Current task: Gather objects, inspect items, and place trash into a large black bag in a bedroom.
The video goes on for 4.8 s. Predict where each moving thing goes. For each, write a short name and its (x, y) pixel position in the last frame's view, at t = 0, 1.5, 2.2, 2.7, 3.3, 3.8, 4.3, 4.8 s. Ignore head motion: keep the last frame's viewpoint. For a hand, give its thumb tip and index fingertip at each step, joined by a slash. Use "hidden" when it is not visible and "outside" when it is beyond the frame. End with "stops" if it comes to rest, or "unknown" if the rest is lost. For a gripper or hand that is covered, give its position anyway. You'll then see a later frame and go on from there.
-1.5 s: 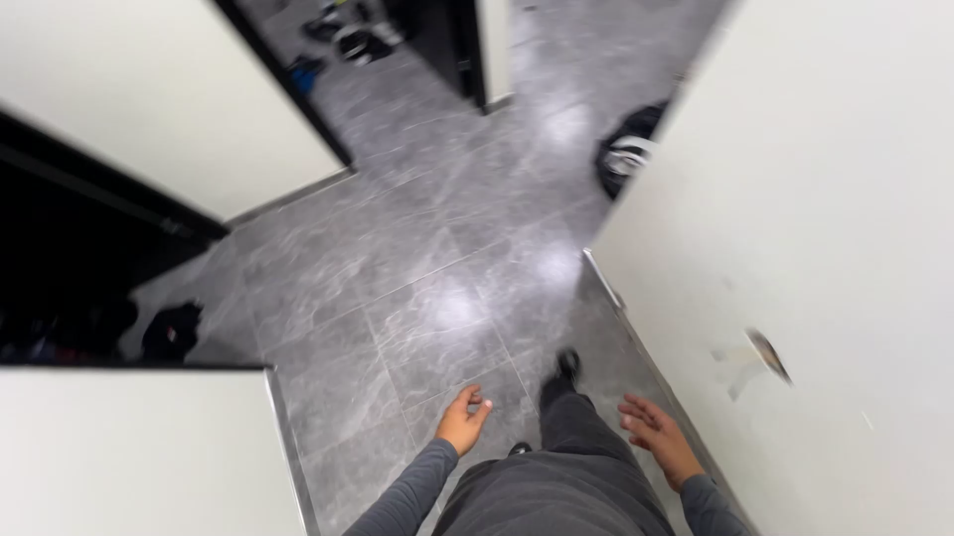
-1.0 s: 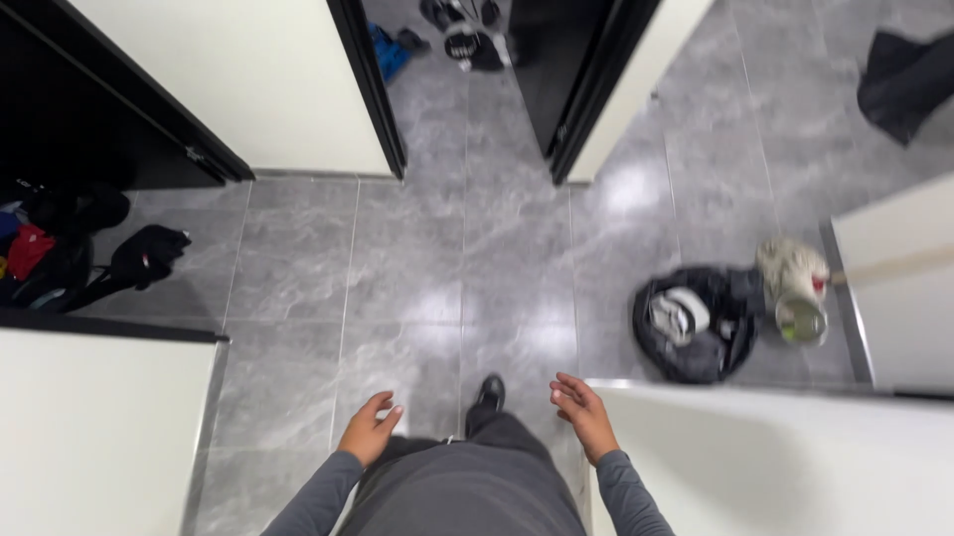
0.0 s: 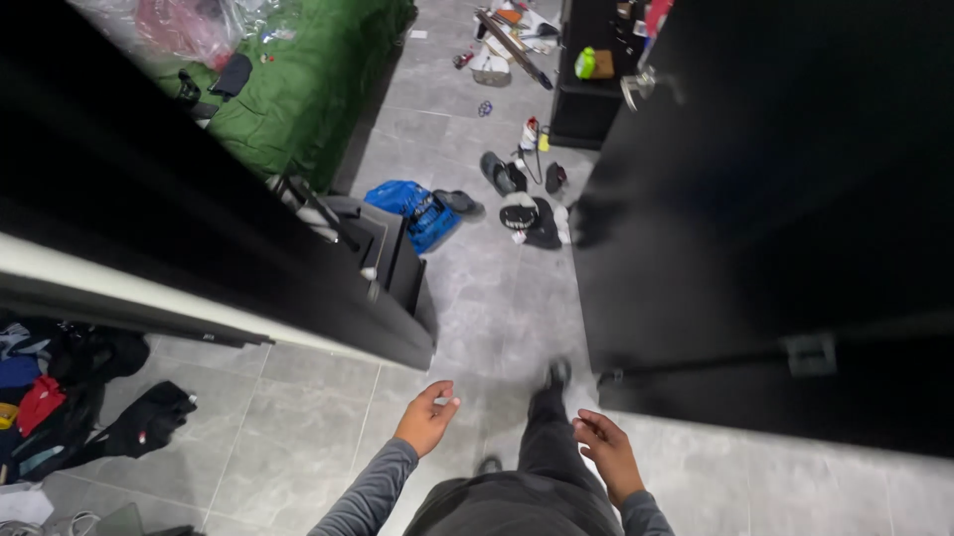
left hand: (455, 401)/(449, 385) (366, 22)/(360, 27) outside outside/(321, 1) outside outside outside outside
right hand: (579, 424)/(579, 413) outside/(470, 4) outside outside outside outside outside outside

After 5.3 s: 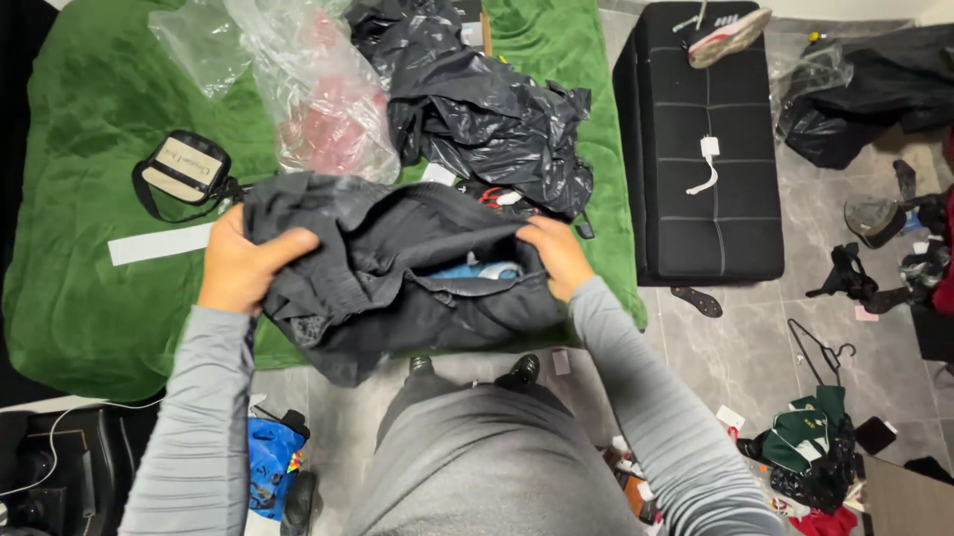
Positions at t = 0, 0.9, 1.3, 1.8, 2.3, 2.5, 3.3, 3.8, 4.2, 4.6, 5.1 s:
black garment: (395, 275) (370, 307) (348, 316) (251, 431) outside outside outside outside outside outside outside
left hand: (304, 230)/(304, 202) (298, 295)/(299, 270) (272, 349)/(289, 323) (226, 524)/(248, 465) outside outside outside outside outside outside outside
right hand: (521, 232)/(508, 225) (355, 355)/(334, 347) (412, 244)/(394, 258) (255, 359)/(243, 344) outside outside outside outside outside outside outside

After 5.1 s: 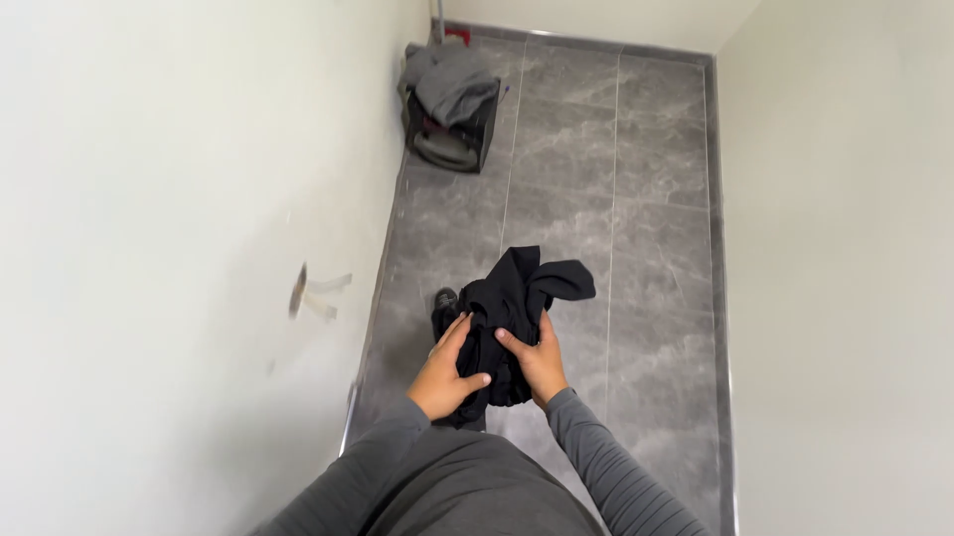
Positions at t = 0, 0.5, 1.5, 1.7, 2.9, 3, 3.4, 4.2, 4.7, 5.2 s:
black garment: (510, 317) (484, 109) (439, 50) (432, 53) hidden hidden hidden hidden hidden hidden
left hand: (487, 382)/(471, 316) (452, 148)/(456, 111) (435, 81)/(409, 65) (431, 87)/(400, 71) (532, 345)/(517, 376) (532, 380)/(523, 408) outside outside outside outside
right hand: (499, 332)/(520, 300) (479, 134)/(506, 126) (458, 90)/(462, 93) (472, 100)/(472, 107) (474, 311)/(463, 321) (464, 346)/(454, 355) outside outside outside outside

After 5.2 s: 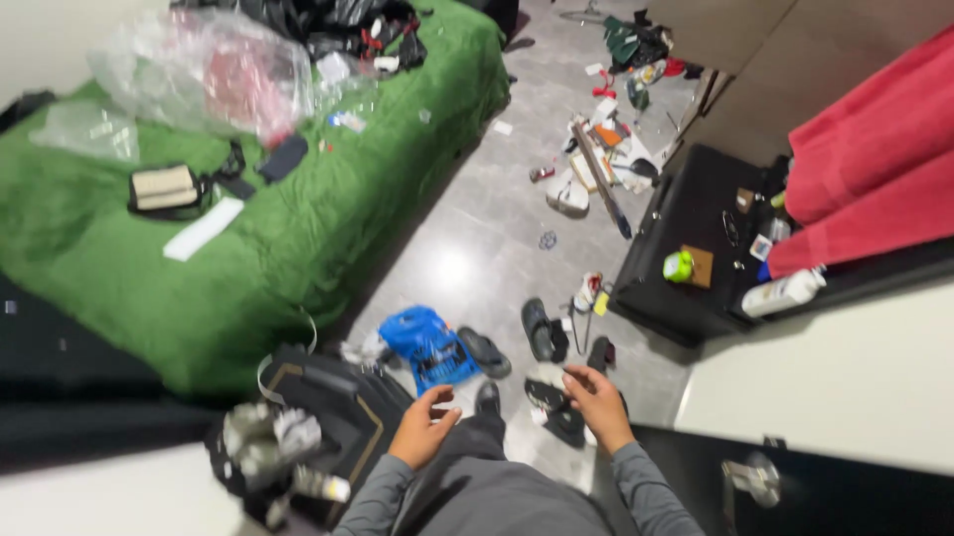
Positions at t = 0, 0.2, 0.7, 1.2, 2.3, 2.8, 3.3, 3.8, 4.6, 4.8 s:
left hand: (457, 411)/(450, 389) (461, 334)/(456, 315) (476, 195)/(472, 187) (494, 79)/(488, 76) outside outside outside outside outside outside
right hand: (567, 380)/(565, 371) (559, 323)/(559, 317) (537, 210)/(534, 211) (556, 65)/(555, 70) outside outside outside outside outside outside

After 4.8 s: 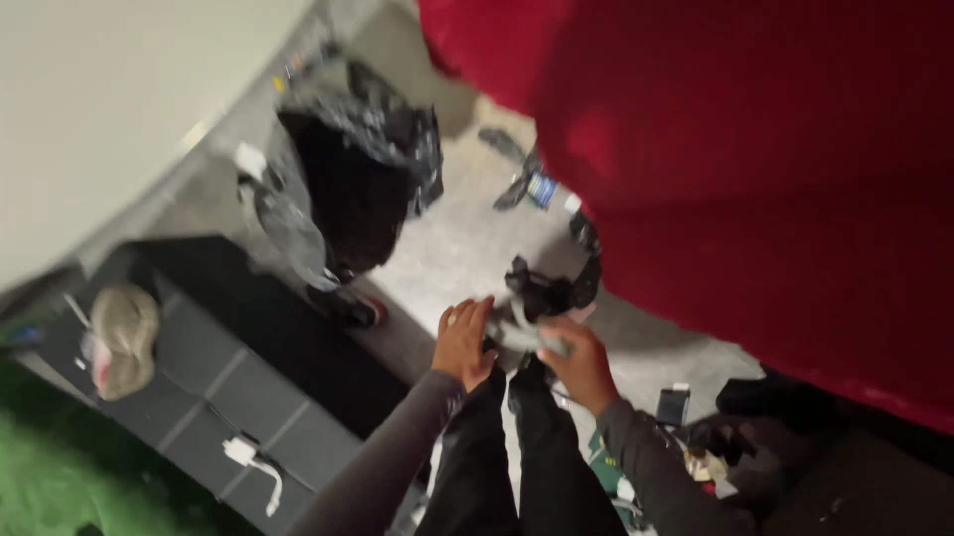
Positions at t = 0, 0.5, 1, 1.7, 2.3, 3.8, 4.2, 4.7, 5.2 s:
gray baseball cap: (517, 335) (561, 485) outside outside outside outside outside outside outside
left hand: (495, 355)/(490, 298) (517, 490)/(513, 469) outside outside outside outside outside outside outside
right hand: (541, 350)/(543, 328) (604, 458)/(607, 401) outside outside outside outside outside outside outside

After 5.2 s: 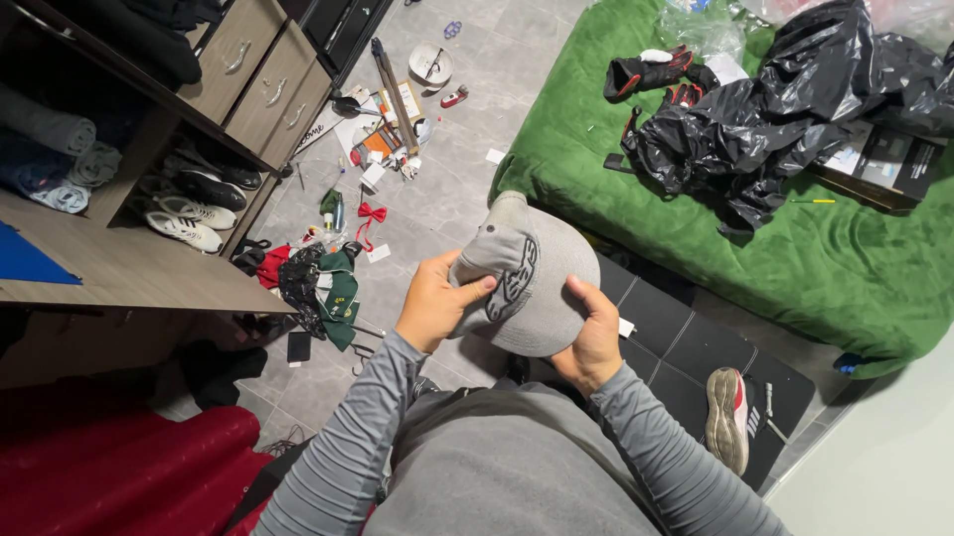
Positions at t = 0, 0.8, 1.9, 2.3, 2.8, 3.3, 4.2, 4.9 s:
gray baseball cap: (526, 275) (568, 306) (660, 379) stops
white, red and black sneaker: (729, 420) (729, 420) (729, 420) (729, 420) (737, 417) (708, 431) (620, 468) (661, 446)
white charger with cable: (626, 328) (626, 328) (626, 328) (626, 328) (626, 328) (614, 336) (644, 450) hidden
left hand: (494, 282)/(495, 262) (546, 312)/(547, 285) (536, 375)/(538, 359) (537, 372)/(539, 362) (560, 346)/(563, 331) (577, 336)/(585, 326) (594, 451)/(605, 451) (718, 389)/(729, 382)
right hand: (573, 279)/(542, 263) (610, 348)/(598, 326) (589, 428)/(586, 423) (610, 438)/(613, 435) (709, 434)/(727, 439) (683, 424)/(713, 438) (613, 464)/(613, 469) (734, 413)/(751, 410)

